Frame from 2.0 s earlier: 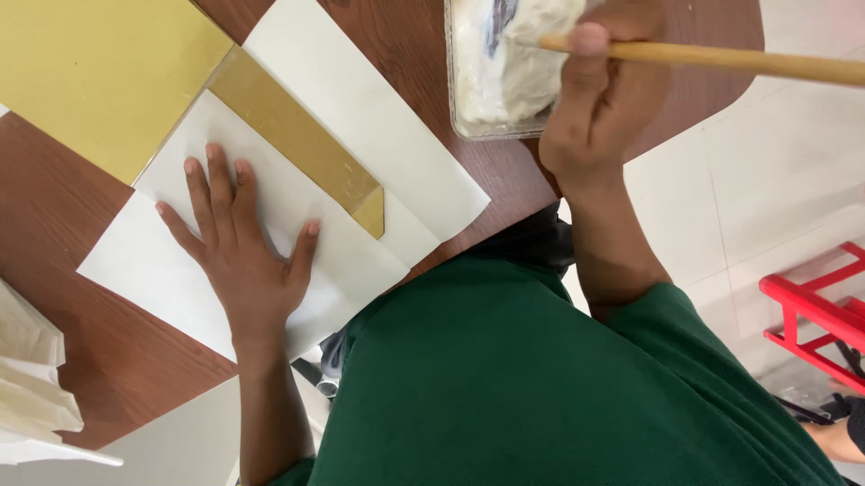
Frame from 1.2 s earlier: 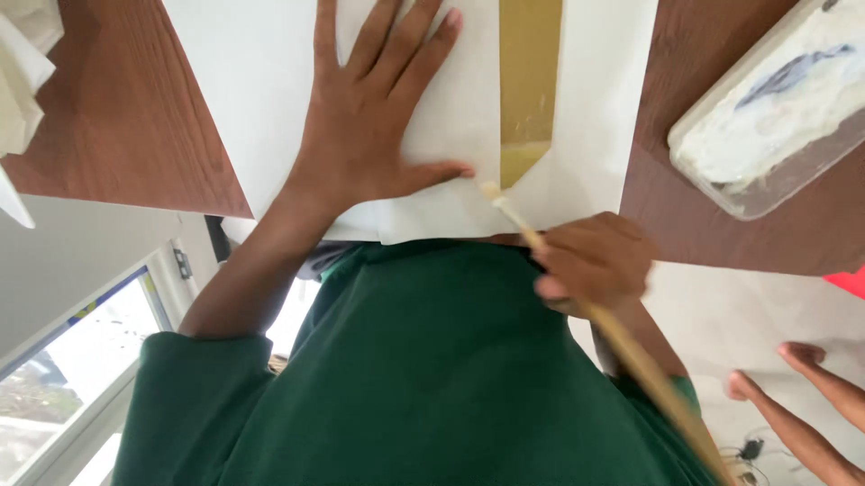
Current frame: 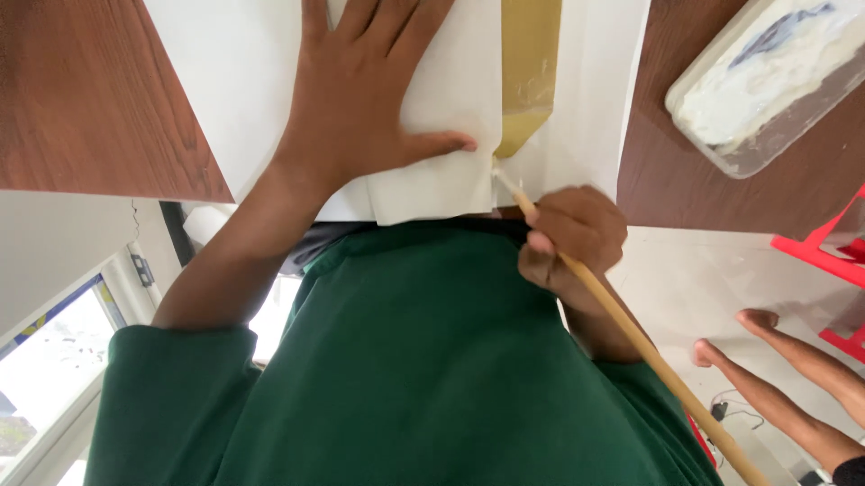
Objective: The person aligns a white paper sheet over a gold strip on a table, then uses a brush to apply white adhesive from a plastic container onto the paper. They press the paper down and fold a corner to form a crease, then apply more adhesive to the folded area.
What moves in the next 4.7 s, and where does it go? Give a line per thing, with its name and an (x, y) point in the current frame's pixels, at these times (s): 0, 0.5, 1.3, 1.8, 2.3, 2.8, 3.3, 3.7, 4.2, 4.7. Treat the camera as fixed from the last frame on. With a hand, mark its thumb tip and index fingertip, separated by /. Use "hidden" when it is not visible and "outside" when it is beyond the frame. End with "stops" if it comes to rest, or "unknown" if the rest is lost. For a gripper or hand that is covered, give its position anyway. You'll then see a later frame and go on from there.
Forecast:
wooden glue brush: (615, 311) (623, 309) (762, 265) outside outside outside stops
folded white paper sheet: (457, 81) (457, 81) (457, 81) (457, 81) (457, 81) (457, 81) (546, 79) (566, 77) (571, 83) (582, 92)
right hand: (534, 244)/(535, 233) (531, 223)/(532, 217) (650, 199)/(657, 194) outside outside (768, 294)/(756, 272) (706, 155)/(757, 132) (724, 116)/(770, 122) (650, 98)/(677, 113) (648, 93)/(683, 108)

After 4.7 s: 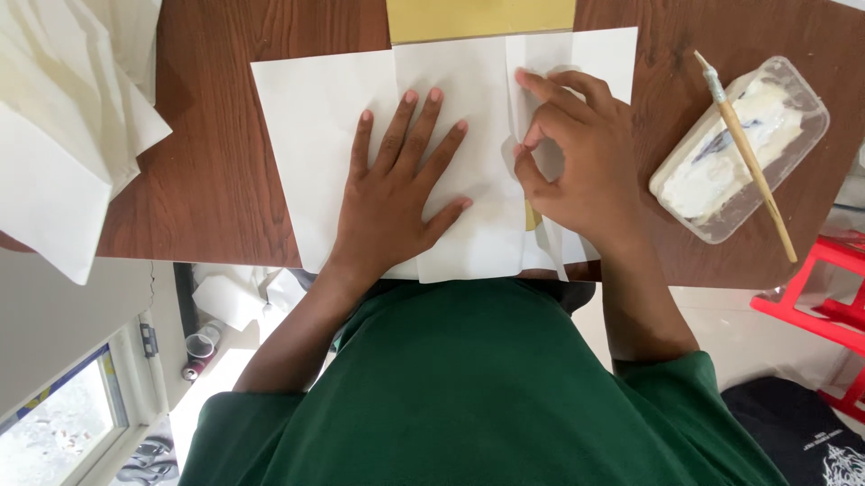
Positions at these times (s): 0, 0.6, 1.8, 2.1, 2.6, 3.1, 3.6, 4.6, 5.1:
folded white paper sheet: (484, 155) (484, 160) (500, 188) (493, 187) (501, 205) (501, 205) (518, 207) (503, 208) (494, 196)
left hand: (472, 192)/(465, 120) (474, 196)/(465, 121) (485, 209)/(468, 125) (489, 208)/(466, 123) (485, 201)/(461, 122) (470, 289)/(481, 226) (442, 273)/(455, 266) (454, 220)/(468, 179) (478, 193)/(470, 178)
right hand: (523, 151)/(539, 152) (519, 155)/(538, 157) (473, 183)/(498, 92) (471, 228)/(498, 144) (503, 295)/(512, 243) (525, 219)/(511, 193) (522, 212)/(513, 190) (534, 196)/(530, 196) (526, 189)/(528, 181)

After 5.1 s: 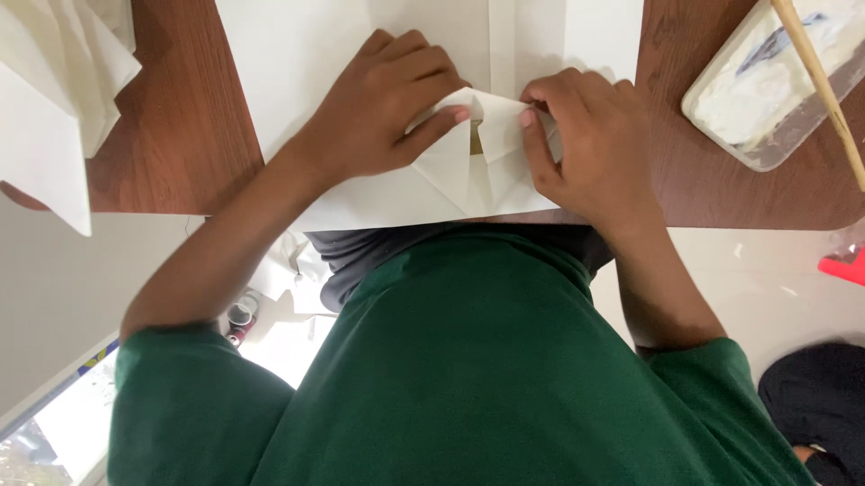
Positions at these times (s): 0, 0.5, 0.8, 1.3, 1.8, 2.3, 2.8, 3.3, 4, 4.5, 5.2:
folded white paper sheet: (470, 97) (459, 36) outside outside outside outside outside outside (453, 11) stops
left hand: (468, 113)/(463, 101) (472, 56)/(453, 71) (471, 40)/(453, 48) (468, 12)/(450, 36) (465, 10)/(454, 36) outside/(465, 23) (464, 1)/(450, 20) (454, 78)/(423, 78) (435, 84)/(414, 82) (435, 82)/(415, 81) (433, 78)/(425, 77)
right hand: (528, 112)/(531, 104) (499, 74)/(516, 81) (497, 51)/(515, 73) (496, 63)/(519, 87) (497, 61)/(511, 81) (497, 55)/(509, 76) (510, 103)/(549, 91) (528, 93)/(537, 84) (502, 85)/(517, 72) (500, 83)/(526, 82) (518, 82)/(514, 75)

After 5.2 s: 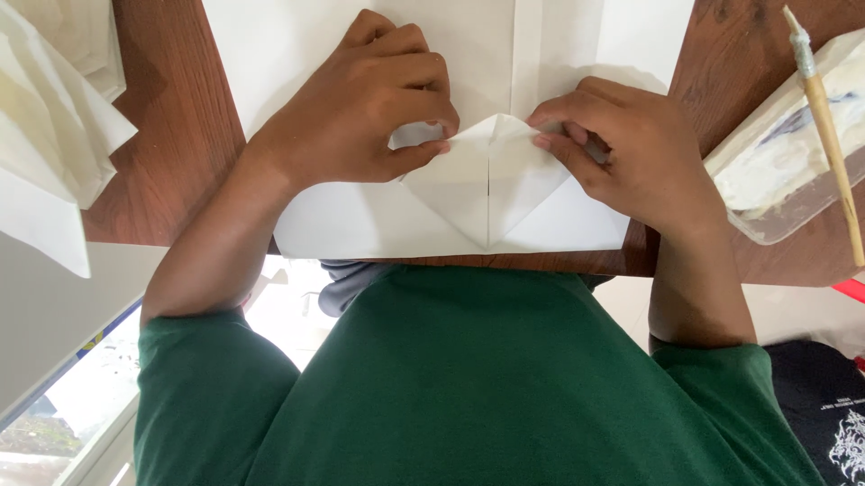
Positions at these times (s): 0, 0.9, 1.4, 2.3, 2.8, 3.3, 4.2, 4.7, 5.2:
folded white paper sheet: (493, 116) (488, 118) (489, 122) (486, 124) (484, 122) (484, 122) (487, 121) (488, 124) (473, 101)
left hand: (451, 131)/(443, 134) (462, 161)/(459, 152) (456, 149)/(478, 133) (481, 172)/(450, 152) (443, 139)/(470, 156) (460, 181)/(467, 144) (473, 121)/(487, 87) (473, 145)/(493, 87) (468, 147)/(487, 91)
right hand: (539, 134)/(535, 130) (496, 171)/(523, 149) (503, 142)/(524, 128) (476, 188)/(525, 138) (495, 181)/(524, 142) (518, 175)/(525, 138) (531, 118)/(505, 102) (514, 147)/(500, 123) (765, 88)/(776, 77)

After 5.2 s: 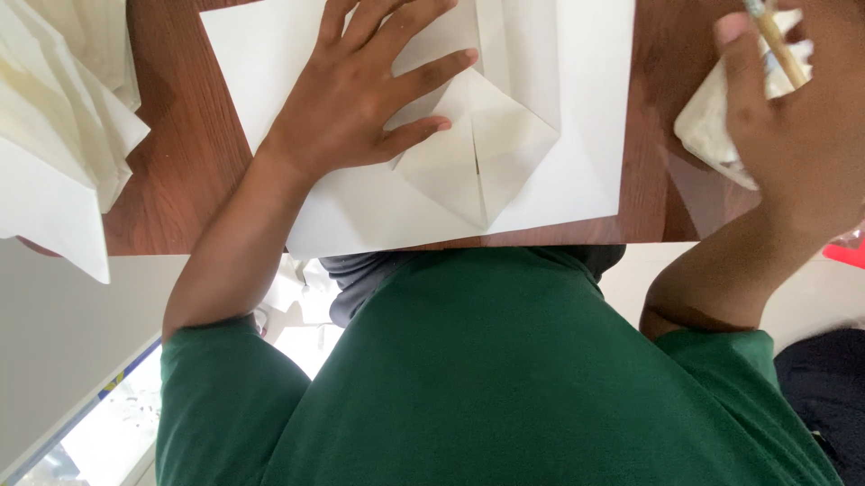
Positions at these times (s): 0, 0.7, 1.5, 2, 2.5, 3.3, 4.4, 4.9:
wooden glue brush: (792, 70) outside (843, 188) outside outside outside (709, 181) (601, 241)
folded white paper sheet: (466, 103) (466, 103) (466, 103) (466, 103) (466, 103) (466, 103) (480, 91) (475, 89)
left hand: (458, 111)/(469, 55) (551, 203)/(570, 184) (638, 159)/(683, 138) (642, 155)/(686, 140) (646, 158)/(688, 139) (646, 159)/(697, 134) (496, 74)/(471, 61) (483, 51)/(468, 47)
right hand: (731, 21)/(740, 11) outside outside/(842, 87) outside/(838, 151) outside/(836, 118) outside (709, 178)/(669, 158) (519, 184)/(521, 163)

